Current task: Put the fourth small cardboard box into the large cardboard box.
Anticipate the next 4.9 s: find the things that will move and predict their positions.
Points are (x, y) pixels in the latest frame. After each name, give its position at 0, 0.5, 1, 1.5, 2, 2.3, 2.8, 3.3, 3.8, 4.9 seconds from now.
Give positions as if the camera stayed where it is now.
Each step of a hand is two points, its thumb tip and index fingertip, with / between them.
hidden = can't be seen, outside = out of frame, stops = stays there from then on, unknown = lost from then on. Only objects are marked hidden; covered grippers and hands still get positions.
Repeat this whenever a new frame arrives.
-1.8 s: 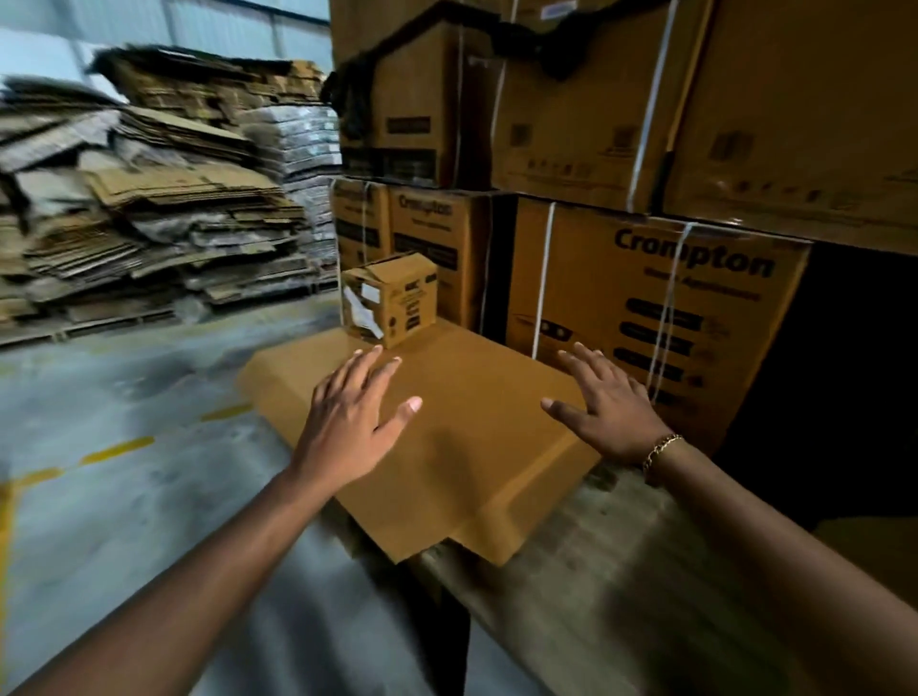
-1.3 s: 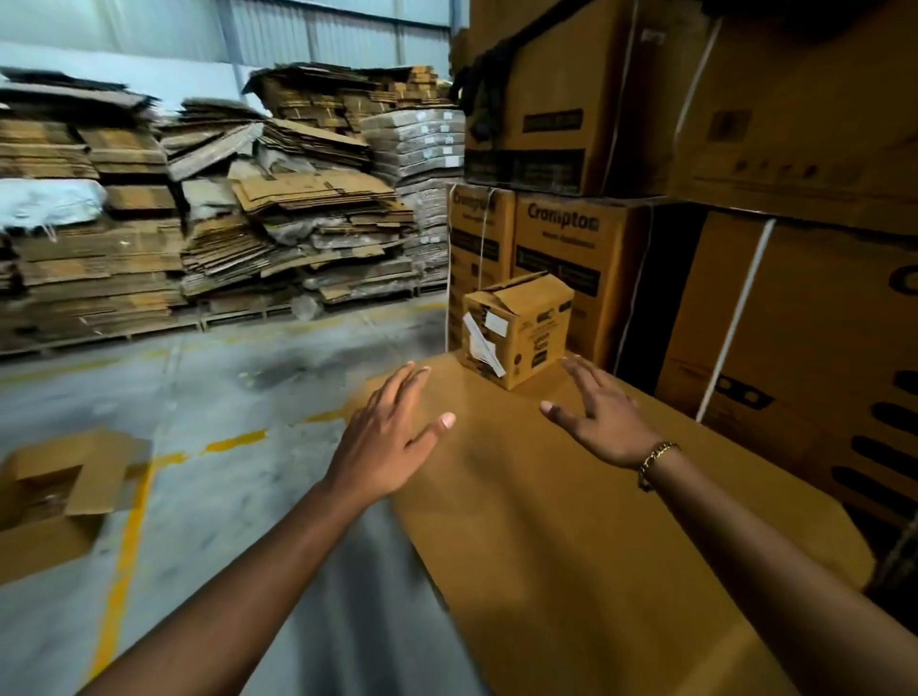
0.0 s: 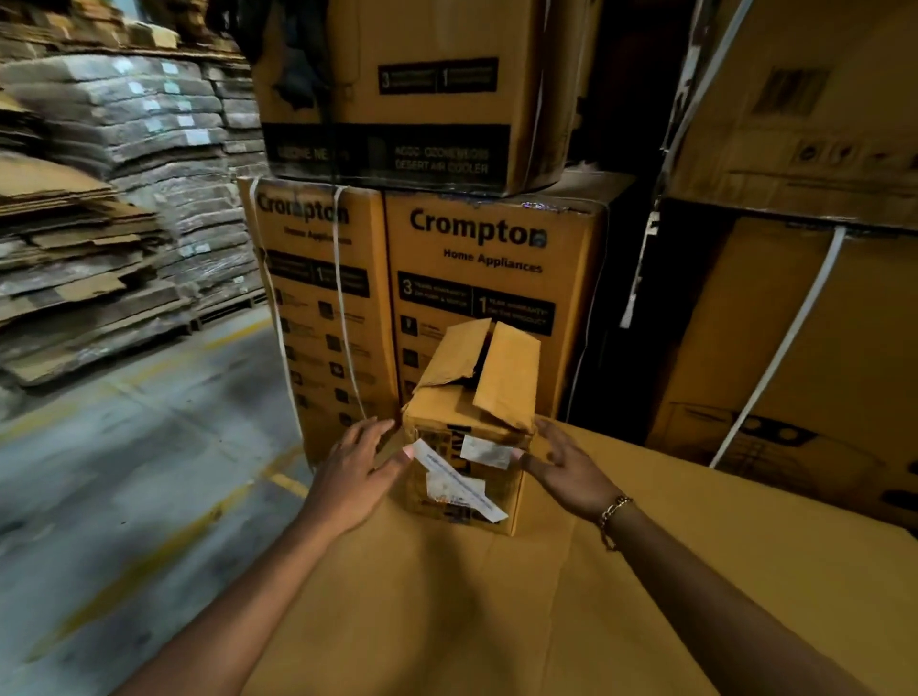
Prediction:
small brown cardboard box with white labels: (472, 428) (482, 427) (483, 418) (717, 605) hidden hidden hidden hidden hidden hidden
left hand: (411, 446)/(394, 418) (451, 367)/(440, 380) (445, 381)/(436, 374) (619, 629)/(612, 544) unknown
right hand: (514, 449)/(536, 413) (497, 381)/(529, 389) (494, 397)/(519, 413) outside unknown

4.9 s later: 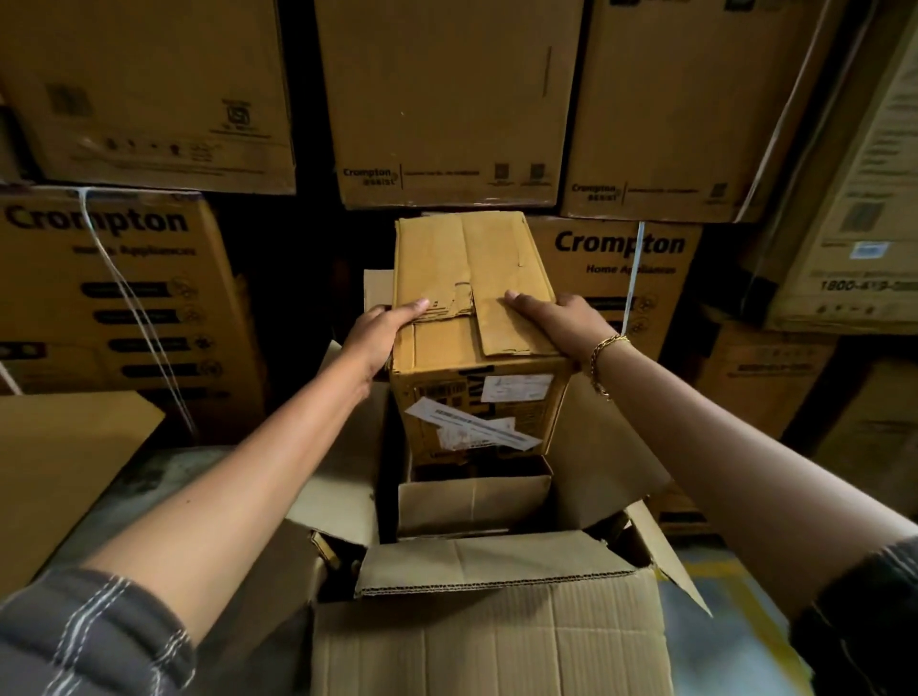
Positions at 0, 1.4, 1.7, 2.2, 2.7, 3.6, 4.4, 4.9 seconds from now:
small brown cardboard box with white labels: (476, 337) (458, 422) (457, 434) (459, 433) (484, 429) (476, 448) (469, 449) (465, 436)
left hand: (427, 302)/(416, 319) (439, 464)/(428, 430) (445, 475)/(440, 443) (446, 478)/(440, 439) (458, 457)/(470, 428) (481, 504)/(435, 474) (467, 490)/(420, 494) (449, 418)/(435, 392)
right hand: (507, 289)/(538, 313) (471, 452)/(485, 434) (460, 468)/(482, 441) (461, 468)/(484, 433) (541, 439)/(531, 419) (501, 522)/(499, 502) (468, 462)/(477, 443) (465, 407)/(470, 372)

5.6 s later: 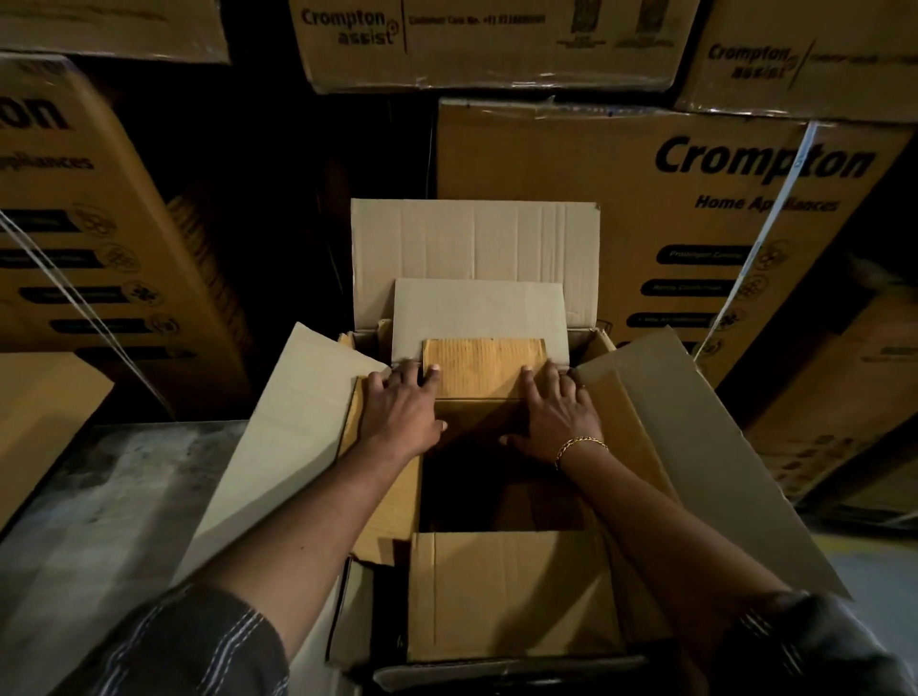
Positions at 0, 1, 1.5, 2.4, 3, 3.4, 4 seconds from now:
small brown cardboard box with white labels: (499, 495) (516, 566) (515, 573) (487, 516) (503, 534) (516, 536) (529, 558)
left hand: (448, 418)/(435, 359) (517, 619)/(491, 622) (534, 655)/(477, 605) (465, 663)/(438, 655) outside/(462, 573) (488, 611)/(440, 532) (452, 598)/(425, 502)
right hand: (503, 437)/(529, 363) (494, 678)/(518, 666) (499, 648)/(530, 662) (494, 455)/(505, 373) (531, 465)/(529, 389) (570, 485)/(571, 405) (628, 542)/(626, 442)

